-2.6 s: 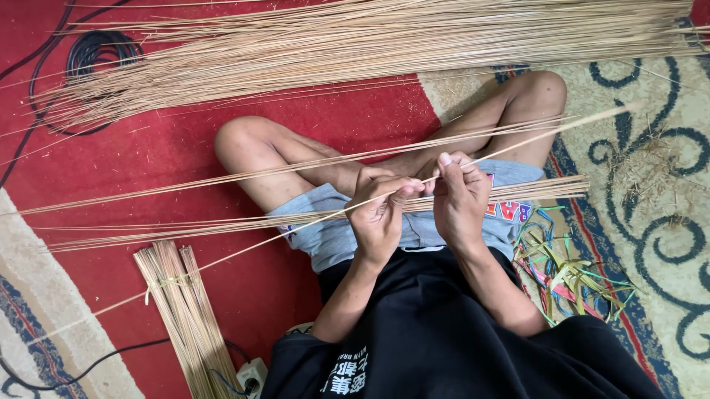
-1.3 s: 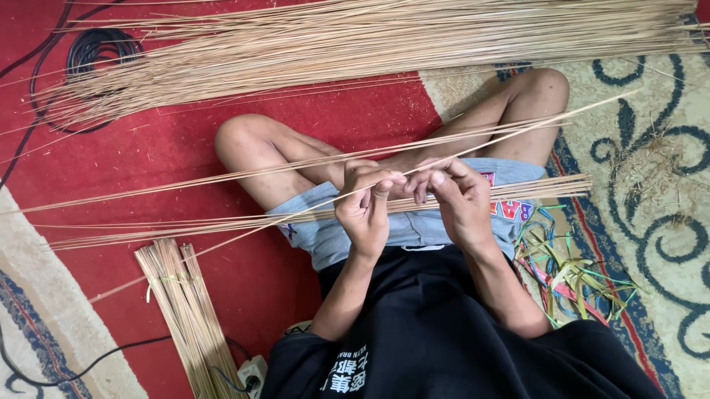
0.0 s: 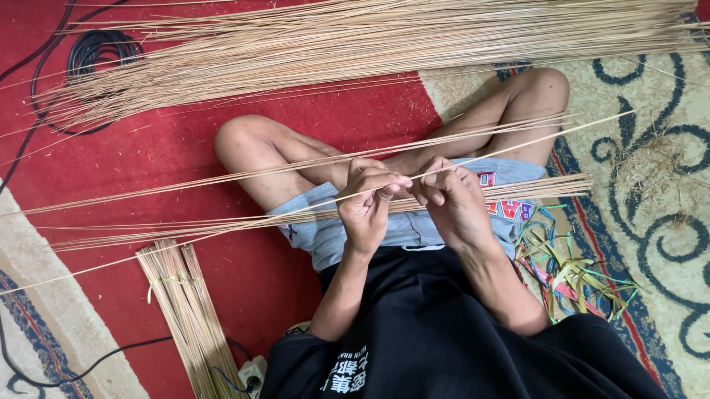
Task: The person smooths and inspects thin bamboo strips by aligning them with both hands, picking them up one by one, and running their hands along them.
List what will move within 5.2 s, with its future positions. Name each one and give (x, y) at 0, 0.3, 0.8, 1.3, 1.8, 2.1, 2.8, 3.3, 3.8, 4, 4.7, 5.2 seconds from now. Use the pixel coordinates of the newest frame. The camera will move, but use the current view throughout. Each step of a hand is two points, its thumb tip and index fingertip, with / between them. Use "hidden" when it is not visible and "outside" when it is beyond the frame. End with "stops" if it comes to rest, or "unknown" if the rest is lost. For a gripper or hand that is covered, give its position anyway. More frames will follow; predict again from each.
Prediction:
thin bamboo strip: (327, 202) (324, 200) (344, 181) (335, 185) (336, 189) (338, 178) (342, 178) (338, 179) (333, 187) (332, 190) (344, 172) (349, 173)
left hand: (400, 182)/(409, 181) (396, 183)/(407, 182) (367, 175)/(383, 174) (377, 176)/(389, 177) (386, 180)/(398, 177) (362, 170)/(377, 170) (382, 169)/(390, 169) (382, 171)/(391, 171) (387, 174)/(396, 175) (389, 176)/(398, 175) (359, 167)/(371, 165) (371, 166)/(382, 167)
right hand: (427, 180)/(428, 181) (432, 179)/(433, 185) (433, 174)/(426, 177) (414, 173)/(410, 170) (426, 173)/(421, 178) (452, 163)/(445, 169) (412, 175)/(410, 167) (416, 171)/(414, 165) (419, 170)/(417, 168) (421, 172)/(420, 171) (465, 150)/(464, 158) (408, 176)/(413, 161)

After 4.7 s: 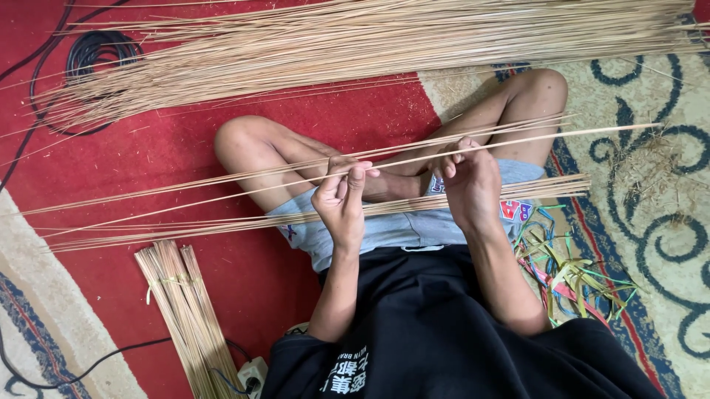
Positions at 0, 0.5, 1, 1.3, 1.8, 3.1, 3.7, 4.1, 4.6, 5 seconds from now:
thin bamboo strip: (344, 172) (349, 173) (341, 185) (350, 188) (328, 182) (336, 173) (327, 183) (316, 201) (316, 203) (330, 182)
left hand: (359, 167)/(371, 165) (371, 166)/(382, 167) (392, 171)/(400, 171) (396, 174)/(406, 175) (376, 169)/(386, 167) (360, 165)/(370, 165) (372, 168)/(382, 168) (390, 173)/(396, 171) (395, 176)/(401, 174) (371, 172)/(382, 170)
right hand: (465, 150)/(464, 158) (409, 175)/(413, 161) (438, 150)/(430, 165) (474, 143)/(435, 164) (421, 168)/(417, 162) (421, 169)/(429, 135) (419, 162)/(416, 164) (432, 162)/(432, 165) (437, 164)/(433, 169) (454, 154)/(448, 160)

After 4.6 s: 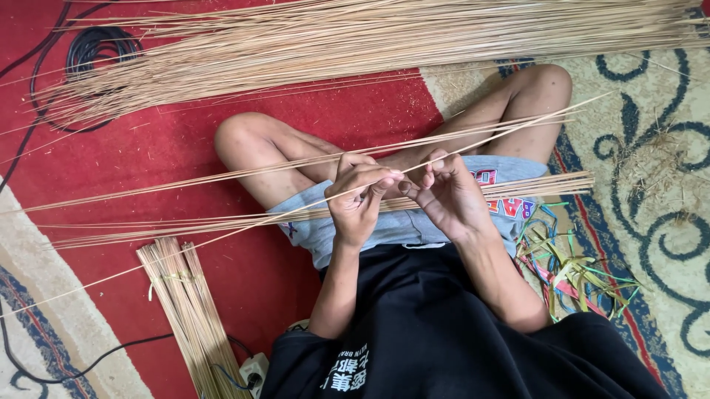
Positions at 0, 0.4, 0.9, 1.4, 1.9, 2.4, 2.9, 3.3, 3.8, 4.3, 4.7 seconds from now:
thin bamboo strip: (316, 203) (329, 182) (334, 174) (310, 196) (305, 220) (333, 175) (332, 175) (319, 177) (286, 185) (280, 185) (273, 187)
left hand: (395, 176)/(401, 174) (371, 172)/(381, 169) (358, 166)/(369, 164) (379, 171)/(386, 170) (395, 185)/(400, 181) (355, 168)/(367, 167) (372, 165)/(387, 167) (370, 162)/(391, 160) (383, 163)/(400, 163) stops
right hand: (437, 164)/(433, 168) (454, 153)/(448, 160) (415, 167)/(410, 157) (426, 161)/(423, 163) (439, 165)/(437, 170) (396, 184)/(410, 134) (416, 163)/(408, 154) (448, 151)/(435, 148) (442, 156)/(433, 156) (454, 153)/(454, 159) (447, 152)/(445, 142)

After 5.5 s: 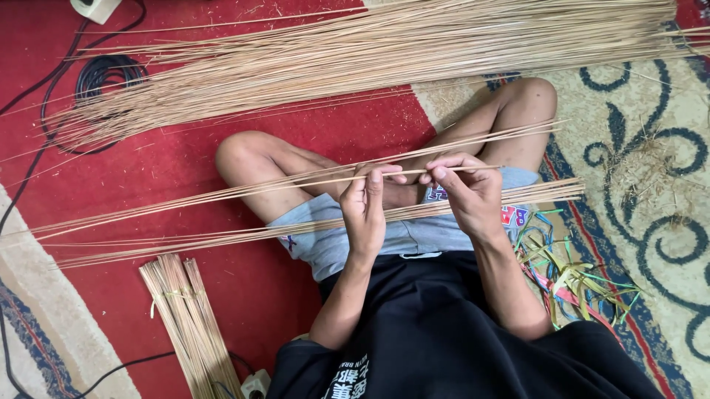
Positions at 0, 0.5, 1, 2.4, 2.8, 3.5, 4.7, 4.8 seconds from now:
thin bamboo strip: (250, 191) (236, 179) (228, 183) (280, 178) (286, 180) hidden hidden hidden
left hand: (379, 170)/(404, 170) (375, 168)/(397, 168) (373, 171)/(383, 165) (259, 186)/(268, 176) (252, 181)/(256, 186) (314, 173)/(283, 153) (312, 184)/(322, 168) (312, 185)/(323, 170)
right hand: (434, 170)/(430, 164) (440, 164)/(430, 165) (435, 174)/(435, 169) (535, 124)/(540, 125) (537, 123)/(557, 119) (531, 120)/(571, 106) (536, 136)/(551, 119) (529, 141)/(567, 108)

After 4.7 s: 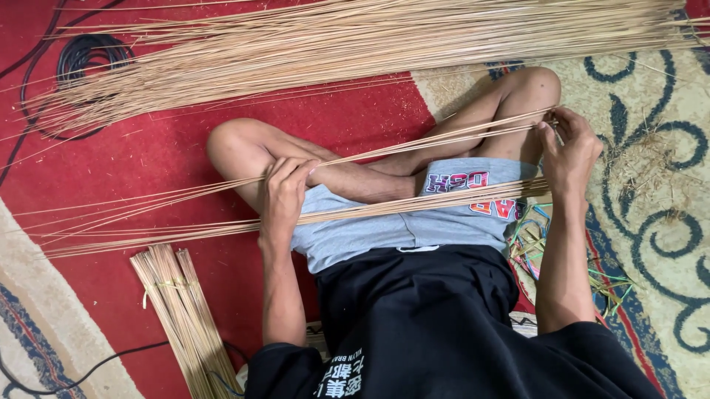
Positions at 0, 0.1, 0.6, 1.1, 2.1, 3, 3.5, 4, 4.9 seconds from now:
small bunch of bamboo strips: (305, 166) (305, 167) (304, 170) (302, 169) (303, 168) (302, 174) (299, 182) stops
left hand: (309, 174)/(319, 159) (309, 176)/(320, 160) (315, 170)/(319, 167) (312, 167)/(315, 166) (311, 165)/(312, 162) (324, 178)/(321, 164) (314, 146)/(309, 131) (310, 141)/(310, 133) (320, 138)/(351, 155)
right hand: (540, 127)/(556, 110) (533, 133)/(573, 99) (479, 139)/(472, 136) (471, 143)/(472, 133) (474, 132)/(475, 130) (463, 145)/(464, 136) (454, 77)/(456, 67) (426, 83)/(429, 83) (462, 116)/(452, 107)

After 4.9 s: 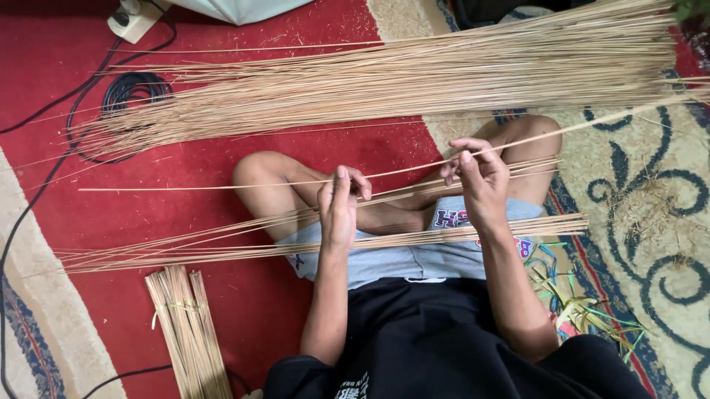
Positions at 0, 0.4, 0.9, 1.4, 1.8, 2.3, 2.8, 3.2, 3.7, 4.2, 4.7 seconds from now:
thin bamboo strip: (410, 168) (482, 185) (512, 205) (509, 189) (508, 194) (523, 207) (523, 191) (526, 189) (520, 180) (512, 180) (488, 186)
left hand: (339, 167)/(365, 183) (352, 181)/(379, 181) (380, 186)/(396, 188) (346, 191)/(369, 188) (341, 195)/(366, 189) (369, 195)/(390, 190) (377, 192)/(397, 187) (386, 192)/(405, 188) (375, 192)/(393, 187) (385, 193)/(397, 190) (371, 191)/(388, 186)
right hand: (467, 153)/(457, 145) (454, 177)/(449, 171) (435, 193)/(432, 187) (438, 188)/(431, 186) (435, 187)/(428, 184) (425, 192)/(413, 181) (431, 185)/(415, 170) (424, 189)/(415, 205) (428, 184)/(416, 177) (423, 188)/(417, 186) (416, 190)/(405, 186)

